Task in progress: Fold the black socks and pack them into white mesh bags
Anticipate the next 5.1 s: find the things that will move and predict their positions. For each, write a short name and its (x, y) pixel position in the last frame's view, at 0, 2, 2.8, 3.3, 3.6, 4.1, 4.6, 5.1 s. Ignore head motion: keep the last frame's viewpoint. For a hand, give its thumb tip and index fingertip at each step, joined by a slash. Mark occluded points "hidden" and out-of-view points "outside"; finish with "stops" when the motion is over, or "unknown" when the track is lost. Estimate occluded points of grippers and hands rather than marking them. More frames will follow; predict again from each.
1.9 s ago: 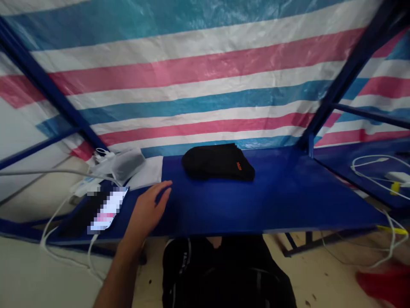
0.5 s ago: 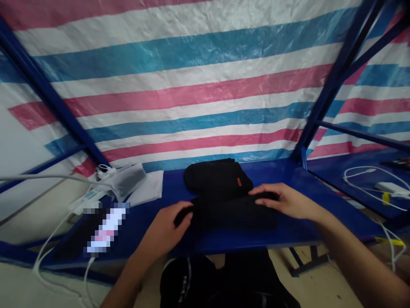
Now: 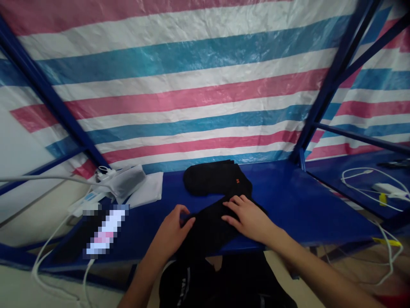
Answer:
black sock: (213, 226) (196, 215) (210, 174) (216, 184) (214, 183) (215, 185) (214, 181) (212, 177)
left hand: (192, 218)/(190, 213) (194, 271)/(203, 230) (205, 181)/(204, 173) (216, 192)/(216, 186) (211, 183)/(212, 181) (214, 188)/(214, 185) (210, 178)/(210, 178) (208, 172)/(209, 172)
right hand: (226, 213)/(225, 206) (203, 211)/(208, 194) (217, 179)/(217, 171) (225, 187)/(222, 182) (224, 184)/(218, 180) (220, 193)/(215, 183) (218, 175)/(217, 175) (218, 170)/(211, 164)

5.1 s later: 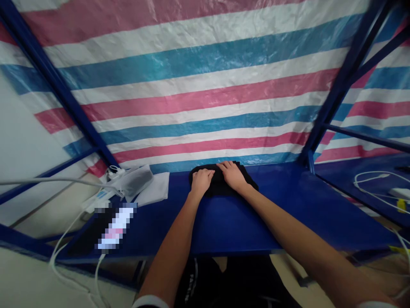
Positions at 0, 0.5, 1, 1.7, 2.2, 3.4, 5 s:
white mesh bag: (155, 187) (155, 187) (154, 187) (163, 179) (206, 176) (209, 170) (206, 161)
left hand: (213, 172)/(214, 173) (216, 179)/(218, 175) (172, 178)/(169, 176) (166, 175)/(168, 175) (207, 180)/(208, 176) (199, 176)/(198, 177) (202, 181)/(209, 165)
right hand: (223, 171)/(216, 164) (213, 177)/(213, 170) (218, 172)/(222, 178) (219, 173)/(222, 178) (215, 178)/(211, 173) (218, 174)/(215, 172) (225, 166)/(225, 159)

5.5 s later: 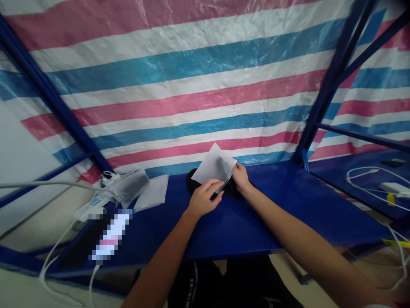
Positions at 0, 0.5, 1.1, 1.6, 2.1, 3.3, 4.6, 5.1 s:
black sock: (220, 184) (214, 180) (204, 179) hidden hidden hidden hidden hidden
white mesh bag: (215, 167) (207, 184) (196, 181) (196, 179) (209, 173) (211, 185) (149, 183) (148, 183)
left hand: (219, 191)/(223, 181) (212, 184)/(209, 176) (200, 178)/(200, 176) (190, 173)/(196, 173) (199, 180)/(195, 169) (205, 184)/(209, 183) (140, 185)/(136, 182) (187, 185)/(188, 178)
right hand: (230, 163)/(227, 165) (220, 166)/(221, 169) (207, 179)/(212, 177) (205, 184)/(212, 185) (222, 173)/(218, 178) (208, 184)/(204, 182) (219, 177)/(217, 171) (218, 182)/(220, 183)

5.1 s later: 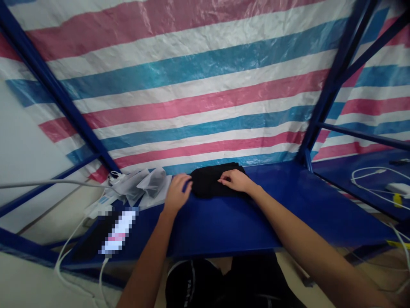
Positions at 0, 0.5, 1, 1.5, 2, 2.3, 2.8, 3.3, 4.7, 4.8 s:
black sock: (217, 180) (221, 181) (224, 184) (233, 218) (218, 227) (220, 228) (208, 230) (215, 217) (222, 214) (222, 213)
left hand: (189, 184)/(190, 178) (206, 194)/(209, 190) (203, 200)/(209, 196) (203, 209)/(208, 209) (206, 214)/(206, 209) (193, 270)/(210, 240) (203, 218)/(202, 205) (216, 209)/(215, 199) (219, 222)/(224, 217) (220, 223)/(224, 214)
right hand: (219, 181)/(222, 182) (247, 192)/(241, 192) (258, 191)/(249, 189) (259, 199)/(255, 199) (232, 210)/(240, 209) (220, 222)/(230, 209) (211, 236)/(200, 231) (223, 212)/(224, 202) (233, 223)/(225, 215) (230, 217)/(225, 210)

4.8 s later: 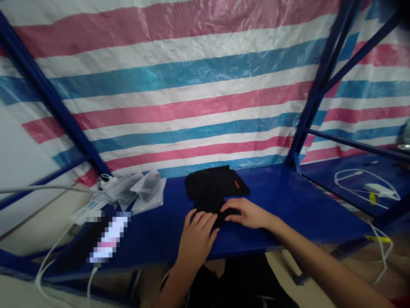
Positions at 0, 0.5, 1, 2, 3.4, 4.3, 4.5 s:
black sock: (218, 216) (221, 219) (211, 212) (212, 185) stops
white mesh bag: (153, 199) (153, 199) (153, 199) (157, 186) (209, 174) (204, 181) (207, 178)
left hand: (216, 226)/(219, 216) (211, 215)/(217, 212) (201, 201)/(203, 199) (159, 179)/(161, 177) (194, 176)/(194, 172) (198, 188)/(203, 186) (199, 188)/(205, 179)
right hand: (226, 219)/(221, 213) (226, 207)/(225, 212) (205, 198)/(210, 202) (207, 181)/(206, 177) (227, 172)/(225, 170) (222, 179)/(219, 177) (224, 174)/(221, 167)

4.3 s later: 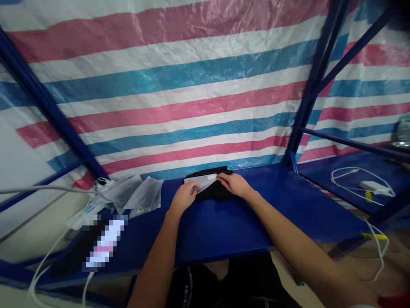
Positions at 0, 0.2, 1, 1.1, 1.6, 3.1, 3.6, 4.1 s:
white mesh bag: (201, 182) (204, 180) (215, 182) (212, 188) (206, 192) (200, 185) (204, 180) (208, 182)
left hand: (195, 190)/(200, 188) (197, 190)/(202, 180) (215, 187)/(206, 173) (210, 184)/(196, 168) (210, 184)/(208, 180) (195, 176)/(199, 176) (201, 182)/(195, 173) (203, 183)/(206, 181)
right hand: (219, 180)/(216, 178) (221, 175)/(218, 168) (227, 166)/(225, 175) (222, 169)/(221, 177) (218, 172)/(222, 169) (212, 182)/(218, 185) (219, 178)/(218, 179) (219, 184)/(210, 178)

